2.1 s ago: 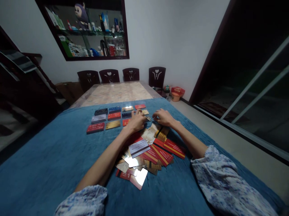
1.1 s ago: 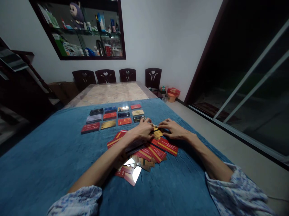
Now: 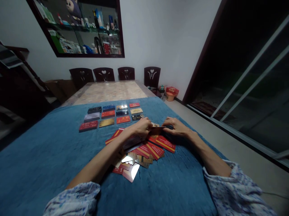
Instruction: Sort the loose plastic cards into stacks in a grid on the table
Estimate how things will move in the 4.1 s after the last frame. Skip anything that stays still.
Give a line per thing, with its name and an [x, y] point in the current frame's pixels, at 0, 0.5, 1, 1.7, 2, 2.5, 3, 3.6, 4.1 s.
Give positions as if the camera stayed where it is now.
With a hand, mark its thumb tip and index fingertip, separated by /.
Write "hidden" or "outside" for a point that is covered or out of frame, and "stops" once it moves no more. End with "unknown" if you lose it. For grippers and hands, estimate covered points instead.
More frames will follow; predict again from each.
gold plastic card: [157, 128] [157, 127] [156, 121] [155, 125] [155, 127] [154, 127] [153, 124] [149, 124] [139, 125]
left hand: [148, 131]/[148, 134] [145, 130]/[148, 131] [150, 125]/[152, 126] [150, 123]/[154, 122] [150, 125]/[154, 124] [146, 126]/[151, 123] [145, 124]/[150, 120] [140, 127]/[145, 121] [131, 130]/[136, 122]
right hand: [163, 129]/[161, 131] [163, 128]/[161, 129] [161, 123]/[159, 123] [158, 123]/[156, 123] [157, 124]/[155, 124] [158, 125]/[156, 123] [157, 128]/[155, 120] [156, 127]/[153, 119] [146, 129]/[143, 121]

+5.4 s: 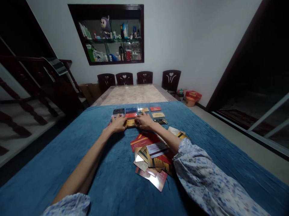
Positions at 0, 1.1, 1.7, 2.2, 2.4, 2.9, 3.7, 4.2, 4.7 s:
black card with white back: [175, 131] [175, 131] [175, 131] [175, 131] [175, 131] [175, 131] [170, 133] stops
left hand: [124, 127]/[127, 124] [124, 128]/[126, 125] [125, 127]/[128, 123] [131, 125]/[135, 123] [138, 126]/[142, 125] [167, 137]/[165, 133] [167, 140]/[168, 137] [164, 139]/[162, 138] [165, 137]/[162, 137]
right hand: [137, 126]/[136, 123] [137, 127]/[134, 124] [139, 125]/[136, 120] [159, 123]/[157, 124] [165, 128]/[163, 128] [171, 135]/[173, 136] [174, 135]/[174, 137] [171, 137]/[169, 135] [171, 136]/[173, 135]

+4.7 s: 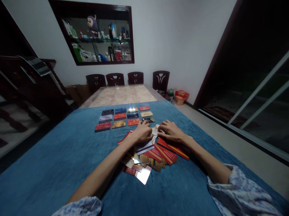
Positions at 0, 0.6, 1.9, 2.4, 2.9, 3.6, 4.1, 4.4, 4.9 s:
black card with white back: [155, 130] [154, 130] [157, 129] [156, 128] [156, 127] [155, 124] [151, 117] [150, 118] [148, 118]
left hand: [152, 135]/[149, 135] [150, 134]/[148, 136] [147, 130]/[152, 131] [147, 130]/[153, 125] [146, 131]/[151, 125] [148, 129]/[150, 121] [146, 123]/[147, 118] [144, 123]/[145, 119] [143, 123]/[144, 121]
right hand: [157, 134]/[159, 132] [157, 134]/[155, 132] [161, 128]/[157, 128] [161, 128]/[158, 125] [161, 130]/[156, 123] [159, 129]/[156, 120] [155, 122]/[153, 115] [153, 121]/[151, 116] [152, 122]/[150, 118]

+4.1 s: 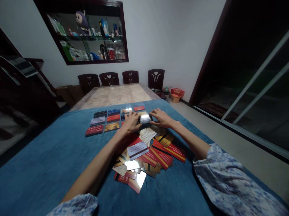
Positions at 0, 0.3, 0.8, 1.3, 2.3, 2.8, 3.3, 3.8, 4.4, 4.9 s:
left hand: [141, 125]/[141, 119] [139, 125]/[139, 121] [138, 125]/[139, 122] [138, 125]/[140, 122] [138, 125]/[140, 123] [138, 126]/[140, 124] [137, 125]/[139, 128] [133, 142]/[135, 143] [134, 160]/[135, 154] [133, 157]/[135, 155]
right hand: [150, 123]/[148, 116] [149, 122]/[146, 116] [148, 123]/[146, 119] [148, 123]/[145, 119] [148, 123]/[145, 121] [147, 121]/[146, 120] [145, 122]/[143, 124] [146, 141]/[143, 137] [145, 154]/[141, 147] [145, 154]/[141, 148]

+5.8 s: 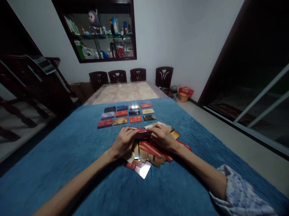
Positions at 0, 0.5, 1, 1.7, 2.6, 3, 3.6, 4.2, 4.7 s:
lavender plastic card: [143, 135] [142, 133] [141, 131] [137, 130] [113, 121] [106, 116] stops
left hand: [133, 136]/[140, 133] [132, 138]/[140, 131] [132, 136]/[138, 127] [129, 137]/[133, 126] [108, 127]/[112, 119] [102, 121]/[106, 115] [102, 120]/[106, 116] stops
right hand: [151, 133]/[146, 131] [150, 134]/[144, 128] [147, 134]/[142, 125] [144, 134]/[140, 125] [120, 125]/[120, 119] [113, 119]/[114, 115] [112, 118]/[114, 116] [113, 120]/[114, 116] [115, 120]/[114, 116]

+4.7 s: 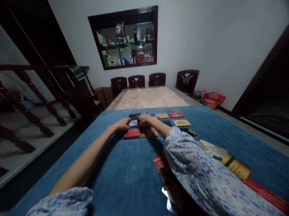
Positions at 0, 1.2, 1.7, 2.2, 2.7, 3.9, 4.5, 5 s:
red plastic card: [169, 152] [169, 152] [169, 152] [169, 152] [165, 153] [159, 152] [158, 147] [156, 146]
left hand: [128, 128]/[132, 123] [125, 126]/[129, 121] [133, 128]/[135, 130] [148, 144]/[151, 146] [156, 161]/[162, 159] [152, 157]/[156, 155] [147, 149]/[151, 148] [146, 150]/[150, 149]
right hand: [141, 128]/[139, 123] [144, 123]/[143, 121] [154, 127]/[153, 129] [168, 140]/[168, 142] [169, 154]/[167, 154] [165, 152]/[159, 148] [165, 147]/[165, 148] [166, 146]/[164, 146]

